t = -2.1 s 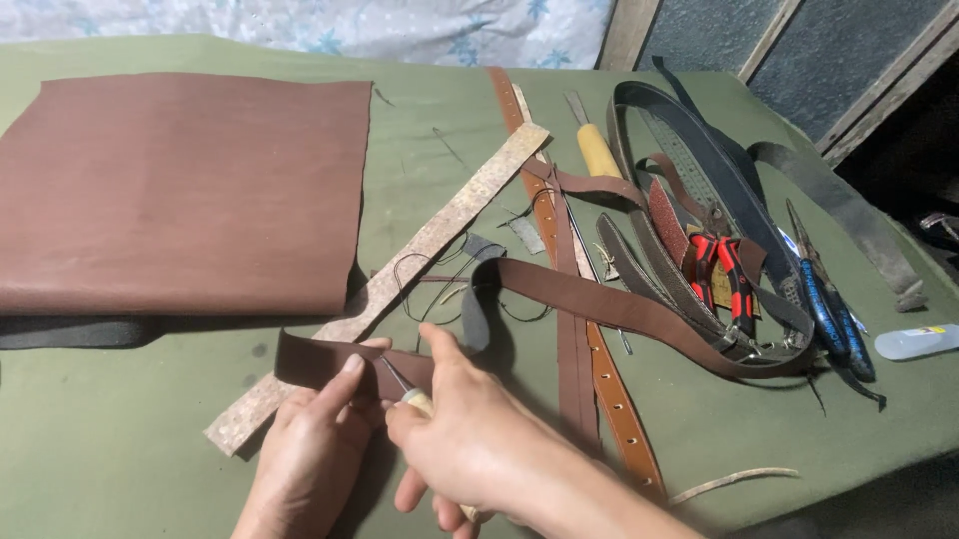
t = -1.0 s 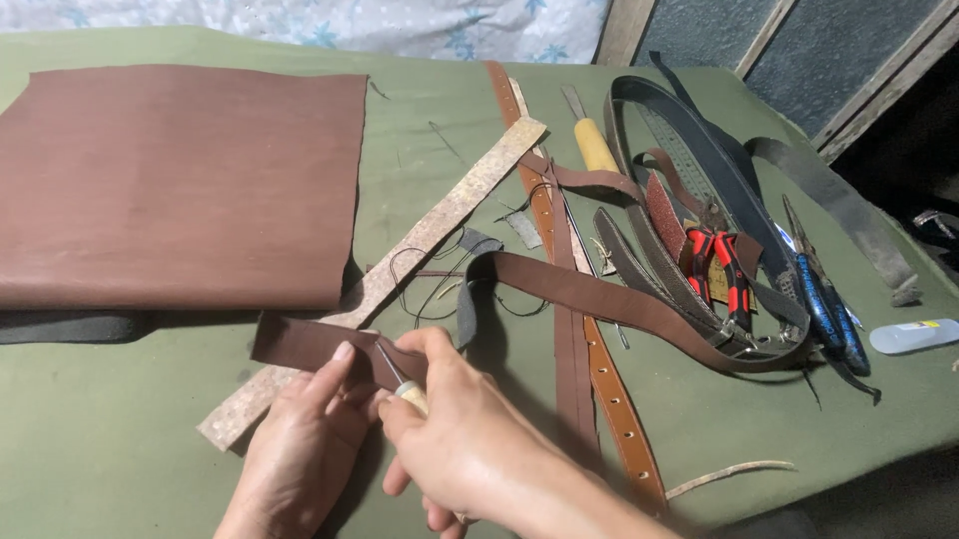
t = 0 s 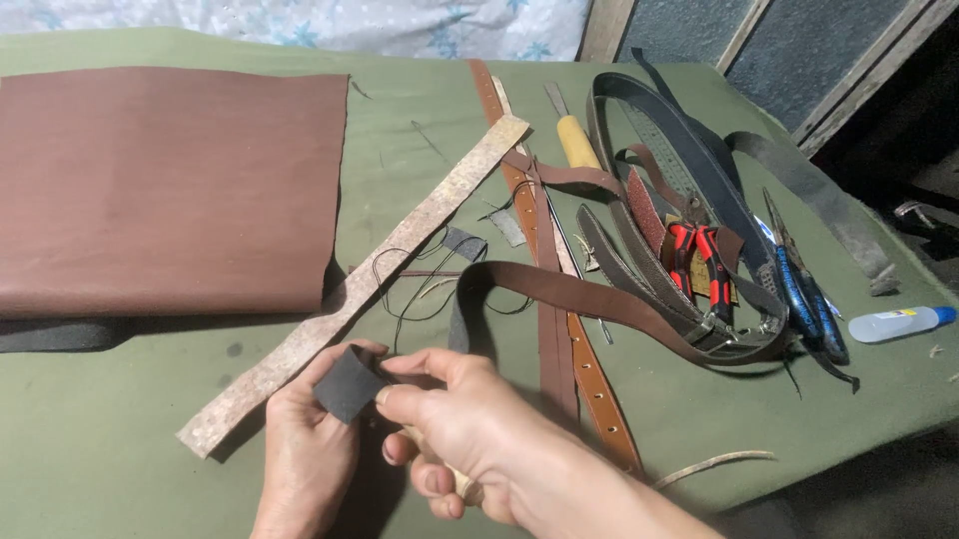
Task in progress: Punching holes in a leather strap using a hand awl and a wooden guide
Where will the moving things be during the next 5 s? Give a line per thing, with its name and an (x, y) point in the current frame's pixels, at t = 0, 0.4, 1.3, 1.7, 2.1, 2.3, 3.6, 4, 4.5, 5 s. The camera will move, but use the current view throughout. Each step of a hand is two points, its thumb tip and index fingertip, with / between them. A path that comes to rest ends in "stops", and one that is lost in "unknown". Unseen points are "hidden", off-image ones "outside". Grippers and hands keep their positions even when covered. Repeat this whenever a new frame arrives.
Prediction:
long brown leather strap with grey underside: (517, 279) (520, 279) (507, 274) (500, 294) (486, 283) (499, 281) stops
awl with pale wooden handle: (418, 440) (407, 457) (389, 388) (346, 355) (362, 362) (369, 365) (363, 382) (369, 353) stops
left hand: (371, 384)/(383, 354) (367, 389)/(379, 357) (357, 374)/(360, 333) (336, 355)/(345, 336) (314, 322)/(349, 311) (335, 304)/(364, 306) (316, 321)/(337, 313) (339, 339)/(360, 327) (344, 343)/(350, 336) (353, 343)/(358, 336)
right hand: (386, 398)/(382, 369) (375, 394)/(374, 369) (376, 400)/(360, 364) (380, 403)/(351, 376) (346, 392)/(336, 367) (370, 376)/(360, 340) (348, 387)/(343, 354) (374, 358)/(364, 339) (373, 371)/(370, 332) (368, 352)/(373, 337)

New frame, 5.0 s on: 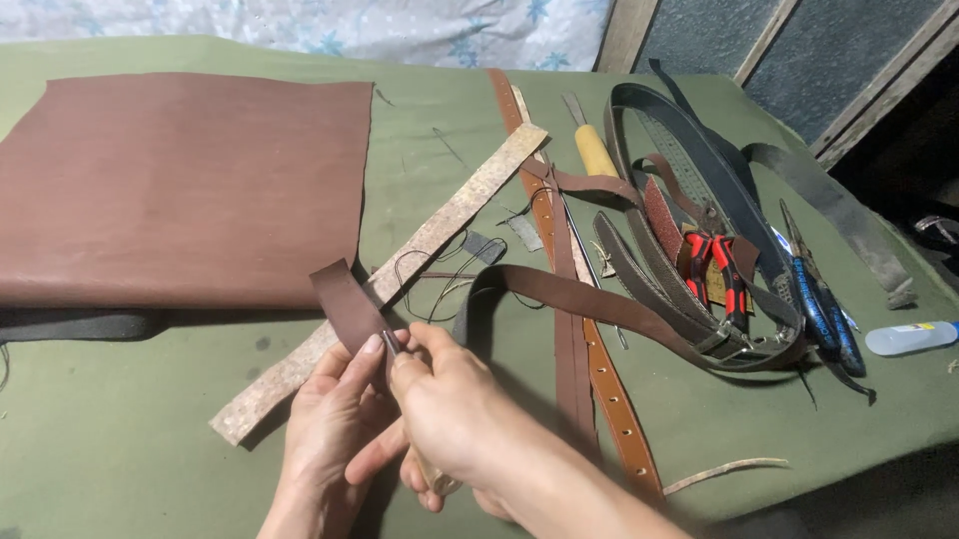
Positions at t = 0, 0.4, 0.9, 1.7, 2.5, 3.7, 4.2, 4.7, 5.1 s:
long brown leather strap with grey underside: (524, 281) (527, 282) (528, 287) (541, 293) (563, 315) (570, 353) (582, 358) (607, 389) (604, 389)
awl with pale wooden handle: (399, 356) (422, 369) (409, 366) hidden (414, 392) (410, 403) (431, 384) (461, 375) (457, 372)
left hand: (377, 340)/(382, 334) (378, 341)/(379, 341) (383, 342)/(389, 330) (384, 349)/(399, 343) (383, 354)/(396, 349) (396, 349)/(382, 331) (404, 343)/(398, 317) (403, 339)/(396, 326) (397, 343)/(388, 327)
right hand: (394, 348)/(397, 335) (422, 377)/(439, 378) (404, 349)/(410, 395) (445, 383)/(435, 380) (413, 366)/(405, 398) (397, 413)/(397, 370) (410, 384)/(399, 374) (430, 369)/(439, 372) (429, 372)/(437, 372)

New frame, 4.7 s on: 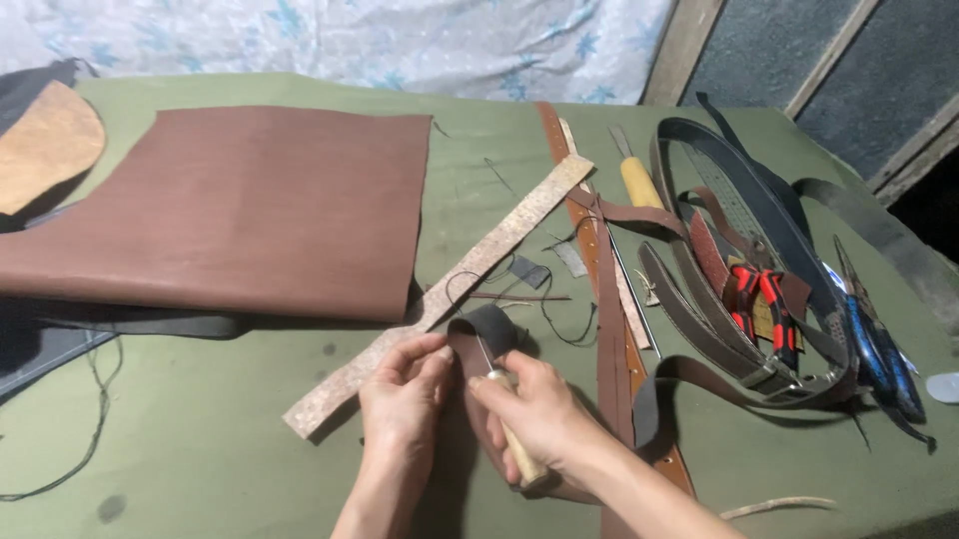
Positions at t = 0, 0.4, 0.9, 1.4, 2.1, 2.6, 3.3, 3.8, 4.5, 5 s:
long brown leather strap with grey underside: (646, 416) (642, 416) (641, 420) (640, 418) (641, 420) (640, 419) (641, 416) (643, 420) (651, 418) (661, 440)
awl with pale wooden handle: (502, 392) (499, 389) (500, 388) (496, 384) (498, 384) (499, 382) (497, 382) (494, 383) (500, 418) (484, 449)
left hand: (449, 354)/(442, 341) (443, 357)/(435, 342) (438, 355)/(434, 341) (438, 353)/(431, 343) (435, 357)/(433, 344) (434, 355)/(432, 344) (435, 354)/(434, 344) (447, 341)/(432, 315) (456, 360)/(456, 324) (419, 326)/(445, 341)
right hand: (474, 384)/(481, 388) (473, 387)/(479, 388) (471, 387)/(491, 403) (469, 382)/(483, 397) (471, 382)/(483, 397) (470, 382)/(483, 394) (469, 378)/(479, 393) (468, 382)/(475, 395) (472, 362)/(474, 342) (457, 359)/(468, 333)

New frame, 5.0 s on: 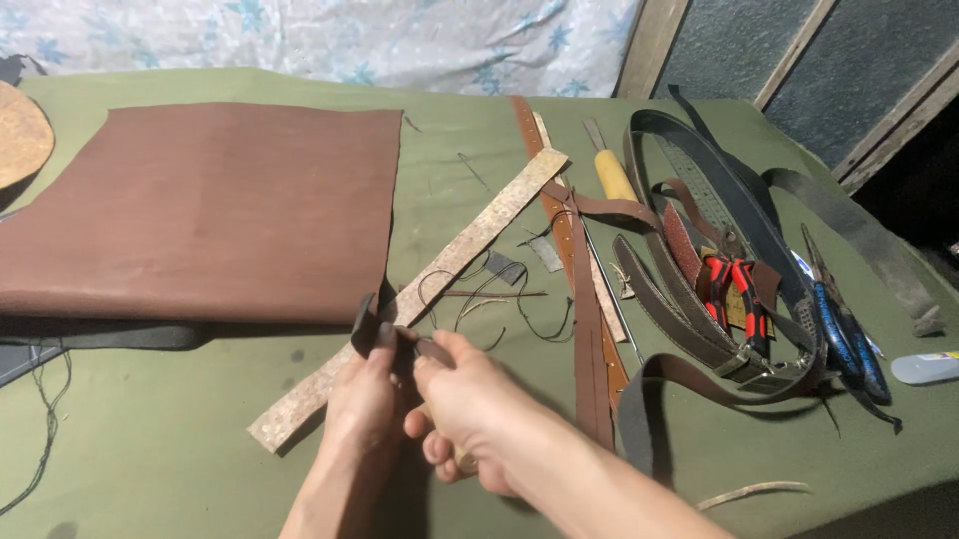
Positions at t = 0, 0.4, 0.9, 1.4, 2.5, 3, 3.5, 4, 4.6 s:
long brown leather strap with grey underside: (635, 431) (628, 454) (625, 453) (627, 436) (627, 433) (627, 444) (629, 443) (633, 434) (621, 435)
awl with pale wooden handle: (458, 449) (395, 363) (412, 368) (430, 373) (430, 436) (430, 372) (421, 368) (413, 371) (431, 356)
left hand: (389, 326)/(417, 341) (379, 329)/(401, 356) (373, 337)/(392, 367) (366, 331)/(385, 314) (401, 340)/(407, 330) (397, 339)/(406, 330) (393, 344)/(397, 344) (393, 346)/(394, 359) (407, 341)/(393, 324)
right hand: (427, 358)/(440, 331) (407, 365)/(400, 339) (399, 363)/(383, 346) (419, 386)/(433, 324) (411, 353)/(418, 327) (423, 387)/(435, 357) (418, 358)/(422, 357) (409, 373)/(420, 357) (428, 362)/(422, 347)

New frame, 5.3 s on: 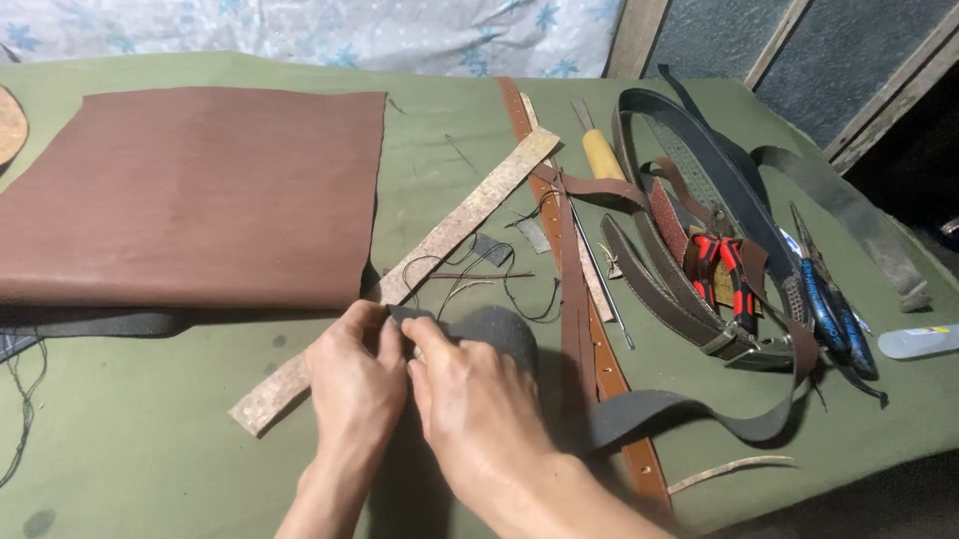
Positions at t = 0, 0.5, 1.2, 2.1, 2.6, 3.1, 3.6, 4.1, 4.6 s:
long brown leather strap with grey underside: (602, 427) (598, 424) (590, 434) (587, 440) (591, 438) (609, 413) (606, 412) (618, 413) (630, 408)
awl with pale wooden handle: hidden hidden (423, 373) (415, 374) (430, 373) (435, 369) (411, 356) (410, 343) (413, 352)
left hand: (391, 320)/(395, 321) (393, 340)/(394, 353) (380, 336)/(392, 320) (366, 324)/(396, 329) (360, 323)/(391, 321) (388, 327)/(390, 326) (380, 326)/(380, 329) (380, 325)/(381, 329) (375, 331)/(378, 340)
right hand: (415, 367)/(412, 333) (413, 344)/(400, 339) (407, 378)/(402, 338) (412, 392)/(407, 330) (435, 395)/(446, 356) (433, 387)/(436, 310) (433, 385)/(409, 334) (444, 374)/(413, 336) (410, 361)/(399, 341)

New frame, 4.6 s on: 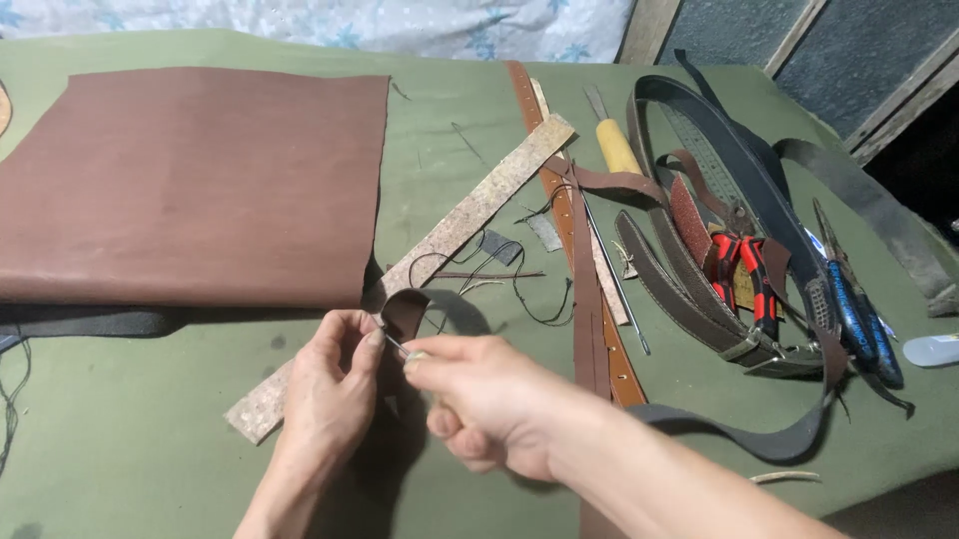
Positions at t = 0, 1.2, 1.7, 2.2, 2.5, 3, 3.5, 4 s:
long brown leather strap with grey underside: (641, 418) (625, 422) (614, 428) (627, 418) (608, 432) (609, 429) (613, 426) (616, 423)
awl with pale wooden handle: (414, 358) (410, 362) (416, 373) (411, 369) (409, 366) (398, 355) (391, 346) (412, 352)
left hand: (373, 333)/(377, 342) (370, 328)/(372, 334) (371, 331)/(374, 337) (370, 327)/(375, 331) (371, 330)/(375, 334) (365, 326)/(369, 330) (363, 325)/(364, 327) (377, 342)/(367, 297)
right hand: (410, 368)/(399, 345) (398, 372)/(393, 341) (402, 392)/(400, 349) (407, 351)/(409, 375) (413, 383)/(428, 368) (399, 376)/(420, 347) (400, 344)/(414, 367) (412, 343)/(414, 374)

